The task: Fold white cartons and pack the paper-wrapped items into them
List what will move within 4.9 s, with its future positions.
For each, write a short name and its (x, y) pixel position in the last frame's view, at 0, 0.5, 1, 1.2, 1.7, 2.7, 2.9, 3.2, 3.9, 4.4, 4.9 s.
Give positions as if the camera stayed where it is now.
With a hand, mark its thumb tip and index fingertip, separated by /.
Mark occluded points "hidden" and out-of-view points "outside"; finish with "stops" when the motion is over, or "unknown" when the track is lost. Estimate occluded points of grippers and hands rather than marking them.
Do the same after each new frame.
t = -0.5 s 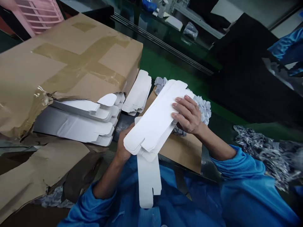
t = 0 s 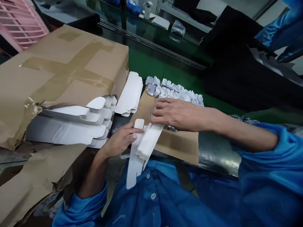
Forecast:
stack of flat white carton blanks: (152, 136) (151, 128) (139, 114) (142, 111) (137, 100) (130, 88) (129, 89) stops
long white carton: (135, 154) (164, 166) (159, 163) (167, 158) (154, 158) (151, 147) (146, 141) (146, 149) (143, 143) (128, 156) (128, 153)
white paper band: hidden (134, 161) (134, 164) (139, 160) (138, 157) (137, 153) (134, 152) (132, 155) (131, 157) (114, 172) (118, 172)
few flat white carton blanks: hidden hidden hidden hidden hidden hidden hidden hidden (178, 51) (147, 56) (131, 85)
left hand: (137, 134)/(144, 133) (152, 144)/(153, 136) (144, 139)/(145, 134) (151, 135)/(150, 129) (152, 131)/(153, 126) (148, 125)/(152, 119) (143, 122)/(147, 116) (144, 130)/(149, 123) (140, 127)/(139, 119) (122, 137)/(117, 131) (115, 134)/(113, 139)
right hand: (159, 120)/(154, 124) (138, 111)/(138, 112) (156, 101)/(152, 88) (147, 117)/(144, 107) (143, 88)/(134, 93) (135, 84)/(122, 86) (139, 87)/(126, 85) (143, 92)/(136, 91) (178, 57)/(181, 48) (152, 65)/(154, 66) (124, 95)/(123, 99)

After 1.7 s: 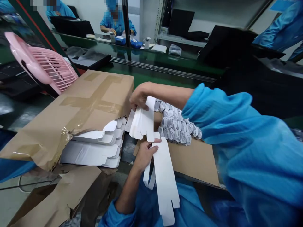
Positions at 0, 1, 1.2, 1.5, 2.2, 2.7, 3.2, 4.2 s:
stack of flat white carton blanks: (143, 119) (137, 108) (136, 109) (138, 109) stops
long white carton: (165, 178) (161, 166) (156, 158) (156, 168) (152, 161) (138, 176) (138, 172) (218, 157)
white paper band: (149, 177) (147, 172) (144, 171) (143, 175) (141, 177) (126, 193) (130, 194) (165, 184)
few flat white carton blanks: hidden hidden hidden hidden (173, 78) (149, 85) (138, 107) hidden
left hand: (160, 148)/(161, 142) (156, 142)/(159, 135) (151, 139)/(155, 132) (153, 146)/(157, 140) (148, 145)/(147, 136) (133, 156)/(127, 150) (125, 154)/(125, 158) (158, 144)/(165, 140)
right hand: (148, 108)/(141, 113) (141, 105)/(130, 107) (145, 107)/(133, 106) (148, 111)/(142, 110) (174, 83)/(175, 76) (153, 90)/(156, 91) (132, 116)/(132, 120) (228, 177)/(226, 175)

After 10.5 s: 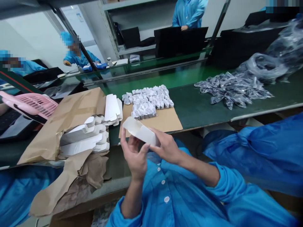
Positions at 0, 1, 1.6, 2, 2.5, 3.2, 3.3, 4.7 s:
long white carton: (141, 132) (143, 124) (166, 118) (154, 122) (153, 122) (153, 120) (152, 118) (139, 118)
small paper-wrapped item: hidden (154, 110) (154, 110) (154, 110) (154, 110) (154, 110) (154, 110) (164, 115)
left hand: (145, 141)/(123, 128) (149, 126)/(137, 120) (168, 119)/(164, 114) (158, 123)/(148, 116) (157, 124)/(152, 114) (155, 122)/(152, 116) (151, 119)/(146, 116) (145, 122)/(136, 116)
right hand: (147, 146)/(147, 128) (149, 127)/(141, 115) (168, 99)/(166, 107) (153, 112)/(153, 111) (155, 113)/(153, 112) (155, 119)/(153, 115) (154, 121)/(151, 112) (168, 117)/(160, 111)

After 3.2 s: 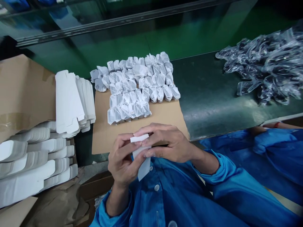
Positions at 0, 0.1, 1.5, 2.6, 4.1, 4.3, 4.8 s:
long white carton: (142, 155) (139, 154) (115, 133) (124, 142) (123, 143) (124, 149) (132, 151)
small paper-wrapped item: (146, 110) (146, 110) (162, 115) (173, 117) (146, 130) (156, 138) (158, 139)
left hand: (147, 150)/(140, 143) (137, 149)/(126, 146) (127, 142)/(111, 126) (139, 142)/(148, 143) (125, 145)/(125, 136) (129, 148)/(127, 138) (145, 149)/(139, 141)
right hand: (146, 156)/(141, 148) (143, 163)/(136, 143) (167, 120)/(156, 108) (174, 125)/(175, 117) (150, 140)/(145, 121) (158, 143)/(156, 133) (160, 147)/(157, 138)

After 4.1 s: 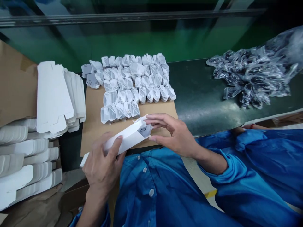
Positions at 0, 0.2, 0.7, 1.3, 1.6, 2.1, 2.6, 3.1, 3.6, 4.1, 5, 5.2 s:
long white carton: (118, 143) (120, 149) (128, 152) (130, 150) (125, 149) (132, 153) (170, 130) (213, 104) stops
long white carton: hidden hidden hidden hidden hidden hidden (18, 93) outside (141, 143) (145, 134) (149, 136) (149, 142)
small paper-wrapped item: (144, 129) (155, 137) (157, 138) (158, 139) hidden hidden hidden hidden hidden hidden hidden hidden
left hand: (120, 146)/(122, 136) (125, 148)/(124, 137) (142, 148)/(136, 140) (142, 148)/(137, 139) (141, 145)/(136, 132) (141, 146)/(142, 139) (101, 115)/(75, 98) (25, 111)/(19, 99) (110, 141)/(106, 128) (120, 139)/(121, 132) (123, 139)/(124, 134) (121, 137)/(124, 135)
right hand: (149, 139)/(145, 119) (157, 142)/(156, 132) (158, 146)/(156, 137) (159, 148)/(156, 144) (161, 149)/(150, 136) (159, 173)/(154, 162) unknown

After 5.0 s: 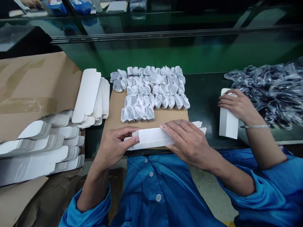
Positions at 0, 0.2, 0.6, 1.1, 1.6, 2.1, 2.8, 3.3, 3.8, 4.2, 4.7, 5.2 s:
long white carton: (163, 137) (163, 143) (146, 124) (144, 137) (155, 154) (154, 154) (159, 152) (156, 152) (123, 141) (133, 136) (130, 142) (130, 139)
small paper-wrapped item: (151, 113) (151, 113) (151, 113) (151, 113) (151, 113) (151, 113) (151, 113) (151, 113) (151, 113) (151, 113) (158, 121) (171, 122)
left hand: (139, 136)/(140, 132) (137, 135)/(139, 133) (165, 140)/(121, 115) (154, 135)/(114, 117) (158, 146)/(135, 119) (157, 151)/(147, 132) (159, 150)/(145, 129) (157, 153)/(145, 127) (116, 131)/(94, 122) (141, 146)/(143, 131) (141, 145)/(157, 142) (143, 142)/(151, 143)
right hand: (168, 142)/(160, 126) (172, 140)/(164, 132) (153, 144)/(162, 120) (150, 156)/(160, 133) (156, 139)/(151, 130) (155, 153)/(154, 142) (155, 137)/(152, 133) (155, 152)/(151, 146) (142, 170)/(143, 136) (154, 135)/(150, 121) (160, 123)/(160, 121) (167, 127)/(174, 119)

